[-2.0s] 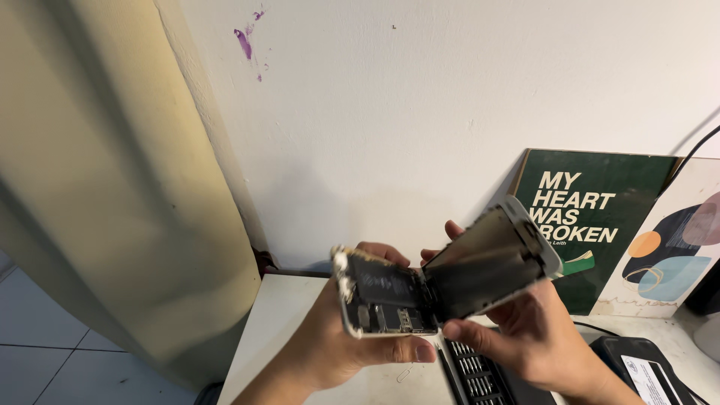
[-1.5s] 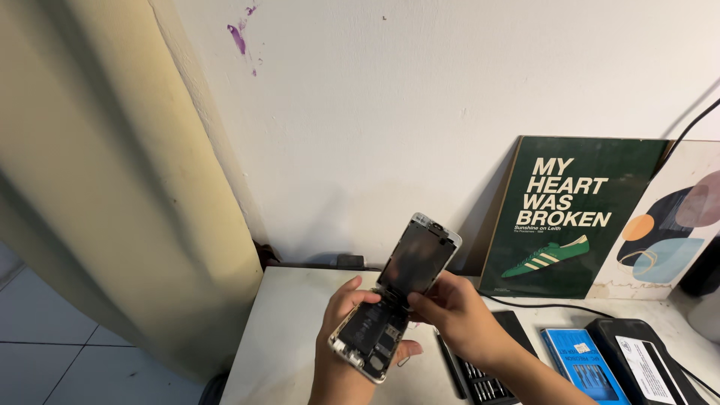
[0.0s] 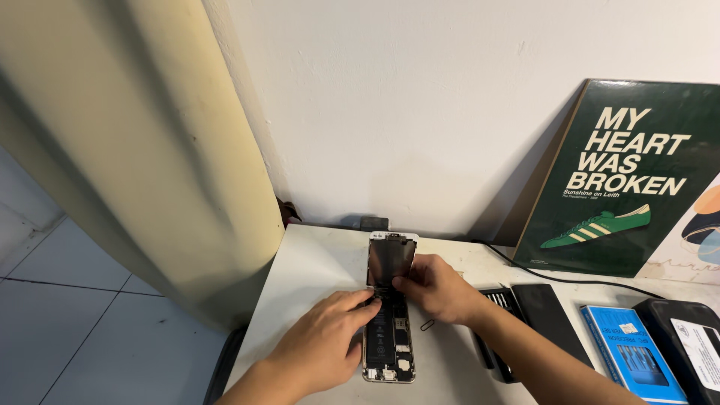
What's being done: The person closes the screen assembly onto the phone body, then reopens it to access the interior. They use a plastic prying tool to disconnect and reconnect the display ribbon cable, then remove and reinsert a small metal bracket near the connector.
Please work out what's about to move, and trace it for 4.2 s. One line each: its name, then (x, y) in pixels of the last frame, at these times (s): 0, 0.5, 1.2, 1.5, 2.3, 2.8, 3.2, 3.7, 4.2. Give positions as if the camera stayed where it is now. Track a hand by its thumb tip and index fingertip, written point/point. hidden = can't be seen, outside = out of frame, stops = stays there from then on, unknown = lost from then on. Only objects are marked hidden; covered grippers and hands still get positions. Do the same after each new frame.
small metal bracket: hidden hidden (430, 286) (430, 286) (425, 286) (411, 288) (403, 292) (394, 290) (392, 291)
left hand: (359, 342)/(374, 305) (354, 323)/(359, 303) (373, 284)/(370, 277) (375, 284)/(369, 279) (374, 283)/(367, 278) stops
right hand: (397, 284)/(393, 288) (394, 280)/(386, 275) (399, 274)/(390, 257) (439, 284)/(448, 276) (431, 286)/(440, 283) (415, 296)/(418, 288) (408, 302)/(409, 292) (405, 302)/(403, 291) (404, 306)/(397, 289)

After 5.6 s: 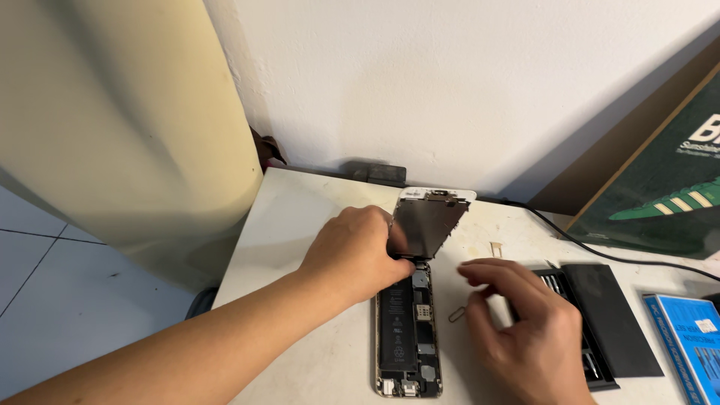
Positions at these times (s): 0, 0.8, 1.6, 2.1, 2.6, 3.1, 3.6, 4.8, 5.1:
left hand: (403, 269)/(397, 259) (412, 277)/(403, 264) (408, 273)/(402, 262) (409, 275)/(399, 262) (401, 270)/(392, 261) (404, 270)/(394, 244) (401, 276)/(392, 246) (420, 272)/(405, 258) (419, 273)/(401, 260)
right hand: (472, 298)/(464, 269) (409, 335)/(429, 291) (408, 329)/(432, 280) (411, 339)/(430, 280) (406, 332)/(430, 279) (397, 342)/(432, 278) (396, 347)/(432, 282) (395, 341)/(434, 285) (397, 336)/(437, 282)

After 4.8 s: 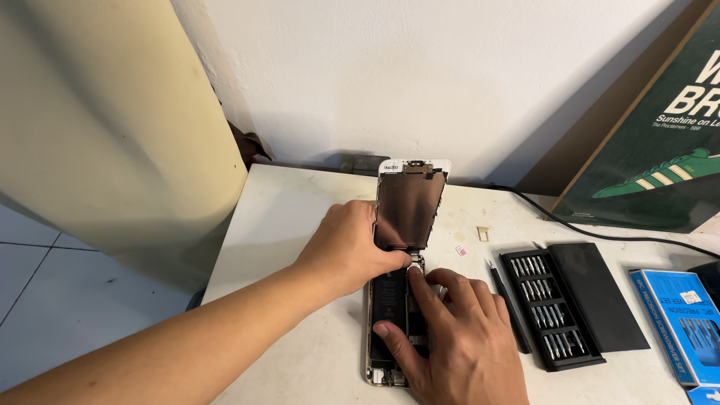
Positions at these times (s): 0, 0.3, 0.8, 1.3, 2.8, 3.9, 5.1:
right hand: (381, 325)/(417, 270) (383, 320)/(420, 267) (382, 319)/(414, 268) (383, 318)/(412, 262) (407, 323)/(422, 276) (508, 333)/(514, 307) (501, 303)/(523, 311)

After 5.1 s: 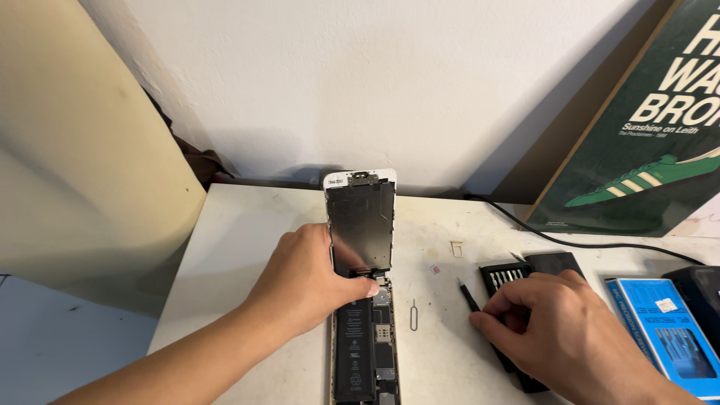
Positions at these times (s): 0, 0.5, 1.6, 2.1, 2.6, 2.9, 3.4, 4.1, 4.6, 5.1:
black precision screwdriver: (481, 322) (462, 287) stops
right hand: (479, 326)/(502, 333) (447, 352)/(436, 311) (424, 361)/(400, 320) (433, 351)/(402, 316) (434, 362)/(408, 304) outside/(408, 309) (412, 401)/(410, 309) (430, 400)/(401, 358) (479, 386)/(449, 359) (499, 373)/(472, 337)

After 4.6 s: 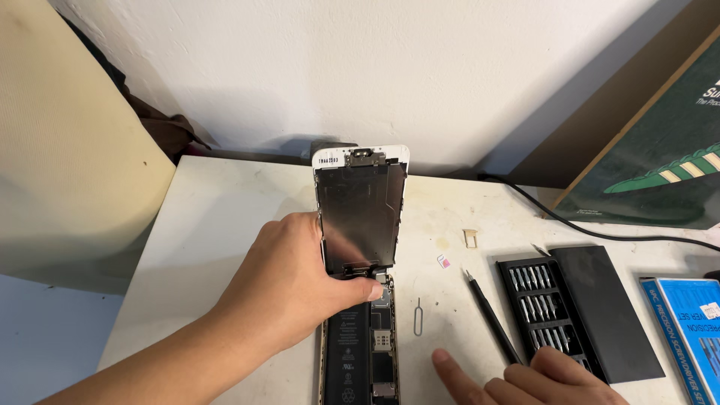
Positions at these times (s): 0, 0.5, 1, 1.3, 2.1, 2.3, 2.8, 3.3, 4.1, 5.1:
left hand: (375, 292)/(356, 271) (373, 291)/(352, 270) (384, 292)/(358, 265) (382, 292)/(357, 269) (348, 288)/(338, 287) (354, 291)/(343, 285) (375, 289)/(353, 270) (348, 287)/(347, 261) (355, 284)/(347, 268) (353, 282)/(353, 260)
right hand: (484, 394)/(451, 364) (506, 380)/(477, 340) (440, 368)/(415, 326) (439, 369)/(410, 325) (440, 354)/(411, 314) (440, 359)/(415, 315) (433, 355)/(401, 313) (426, 353)/(400, 316) (413, 350)/(398, 318) (400, 395)/(393, 312)

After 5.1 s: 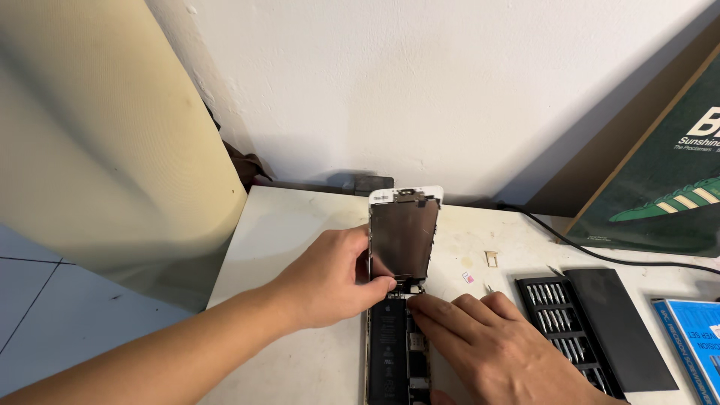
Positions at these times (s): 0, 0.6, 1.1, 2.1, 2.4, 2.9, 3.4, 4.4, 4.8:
black precision screwdriver: (498, 295) (498, 295) (498, 295) (498, 295) (498, 295) (520, 330) stops
left hand: (391, 283)/(390, 266) (389, 285)/(373, 182) (380, 294)/(401, 297) (365, 302)/(409, 305) (367, 306)/(415, 304) (369, 301)/(415, 308) (362, 303)/(413, 307) (372, 304)/(413, 307) (370, 298)/(415, 305)
right hand: (431, 384)/(424, 312) (447, 388)/(423, 311) (441, 384)/(424, 311) (447, 356)/(427, 314) (514, 353)/(501, 330) (521, 316)/(530, 311) (522, 307)/(525, 309) (511, 313)/(517, 311) (515, 309)/(517, 310)

